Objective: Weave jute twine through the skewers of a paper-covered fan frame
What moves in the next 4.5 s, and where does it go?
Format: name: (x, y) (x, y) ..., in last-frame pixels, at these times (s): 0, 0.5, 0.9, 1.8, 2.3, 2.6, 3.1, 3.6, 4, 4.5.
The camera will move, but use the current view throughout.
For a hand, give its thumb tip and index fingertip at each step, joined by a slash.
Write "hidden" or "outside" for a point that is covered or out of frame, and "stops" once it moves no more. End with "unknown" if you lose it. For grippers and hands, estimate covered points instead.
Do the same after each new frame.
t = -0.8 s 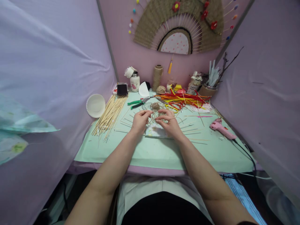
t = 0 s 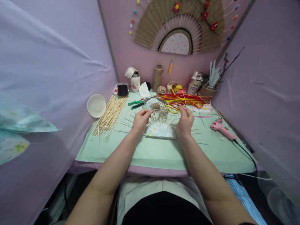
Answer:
left hand: (154, 111)/(152, 113) (155, 112)/(154, 114) (160, 116)/(158, 119) (155, 112)/(153, 115) (158, 114)/(156, 115) (162, 118)/(161, 119) (155, 113)/(153, 113) (148, 110)/(144, 108) (157, 114)/(154, 110) (160, 117)/(158, 112)
right hand: (181, 108)/(178, 109) (194, 105)/(189, 103) (162, 116)/(161, 117) (157, 121)/(156, 123) (161, 115)/(158, 119) (164, 115)/(160, 114) (164, 116)/(162, 107) (182, 111)/(186, 104) (169, 113)/(169, 108) (164, 114)/(164, 116)

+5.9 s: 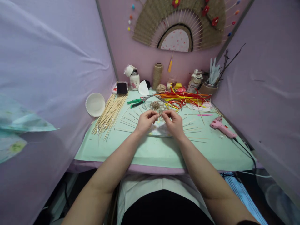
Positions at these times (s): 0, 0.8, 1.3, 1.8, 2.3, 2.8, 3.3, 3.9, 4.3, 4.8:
left hand: (162, 115)/(159, 116) (146, 106)/(145, 106) (158, 115)/(159, 111) (159, 114)/(157, 114) (159, 116)/(159, 116) (144, 105)/(142, 105) (156, 112)/(154, 111) (156, 112)/(152, 111) (154, 111)/(151, 111) (157, 114)/(154, 114)
right hand: (162, 113)/(162, 115) (157, 118)/(158, 121) (163, 113)/(163, 118) (161, 116)/(161, 119) (162, 114)/(163, 116) (156, 120)/(156, 121) (158, 118)/(157, 117) (159, 117)/(160, 119) (169, 122)/(171, 125) (189, 141)/(190, 144)

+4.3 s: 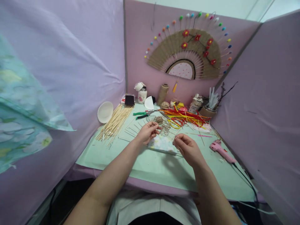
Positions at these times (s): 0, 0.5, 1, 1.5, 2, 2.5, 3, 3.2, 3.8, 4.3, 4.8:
left hand: (161, 125)/(157, 125) (164, 129)/(160, 129) (164, 128)/(160, 129) (165, 130)/(162, 129) (159, 125)/(159, 124) (145, 119)/(145, 118) (153, 123)/(152, 123) (159, 127)/(157, 132) (165, 131)/(164, 132) stops
right hand: (175, 138)/(176, 141) (192, 159)/(192, 163) (196, 160)/(196, 164) (163, 132)/(164, 131) (160, 130)/(159, 134) (172, 130)/(171, 129) (178, 126)/(178, 125) (176, 128)/(175, 125) (167, 132)/(168, 128) (169, 130)/(168, 133) (170, 130)/(170, 134)

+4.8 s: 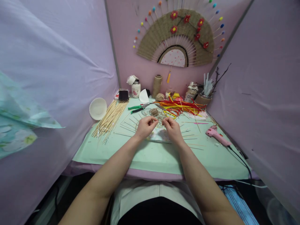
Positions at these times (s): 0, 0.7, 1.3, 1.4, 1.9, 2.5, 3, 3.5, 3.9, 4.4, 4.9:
jute twine: (160, 120) (160, 120) (160, 121) (160, 121) (160, 119) (152, 117) (159, 125) (166, 117) (166, 120) (163, 124) (157, 125)
left hand: (158, 121)/(157, 123) (158, 121)/(158, 123) (159, 120)/(159, 123) (159, 121)/(159, 123) (158, 119)/(157, 121) (143, 104)/(144, 107) (201, 182)/(203, 174) (165, 122)/(165, 120) (162, 136)/(161, 137) (164, 118)/(163, 128) (159, 115)/(157, 117)
right hand: (163, 120)/(163, 124) (162, 121)/(162, 122) (163, 121)/(162, 125) (163, 120)/(162, 125) (167, 118)/(163, 122) (153, 129)/(152, 120) (153, 119)/(150, 122) (168, 114)/(165, 117) (174, 113)/(168, 117) (162, 120)/(159, 116) (160, 122)/(159, 120)

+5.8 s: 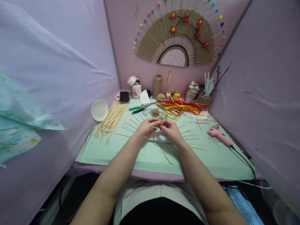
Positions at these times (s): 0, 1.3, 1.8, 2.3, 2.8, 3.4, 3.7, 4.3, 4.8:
jute twine: (159, 127) (158, 123) (157, 125) (158, 122) (157, 130) (156, 129) (155, 128) (155, 132) (156, 131)
left hand: (162, 121)/(160, 121) (153, 113)/(152, 116) (159, 116)/(158, 120) (156, 113)/(156, 117) (155, 113)/(156, 116) (156, 114)/(156, 117) (156, 114)/(156, 117) (157, 116)/(157, 119) (159, 116)/(159, 118)
right hand: (159, 126)/(161, 125) (159, 124)/(163, 125) (156, 126)/(157, 120) (162, 125)/(161, 128) (160, 156)/(155, 157) (160, 137)/(160, 134) (158, 126)/(158, 130) (155, 138)/(153, 143) (160, 128)/(161, 130)

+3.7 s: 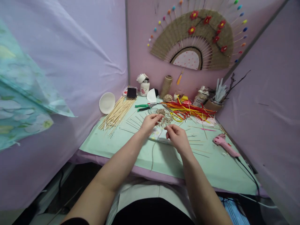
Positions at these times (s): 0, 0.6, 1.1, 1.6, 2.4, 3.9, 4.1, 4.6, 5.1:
left hand: (164, 114)/(163, 117) (165, 116)/(164, 119) (167, 116)/(166, 118) (166, 116)/(164, 119) (167, 117)/(166, 119) (167, 122)/(166, 116) (166, 122)/(167, 117) (164, 126)/(169, 122) (167, 117)/(167, 118)
right hand: (165, 126)/(164, 131) (160, 138)/(157, 142) (167, 129)/(167, 130) (168, 138)/(165, 141) (159, 131)/(165, 123) (165, 124)/(166, 126) (168, 122)/(168, 124) (173, 121)/(174, 122) (169, 125)/(170, 125)

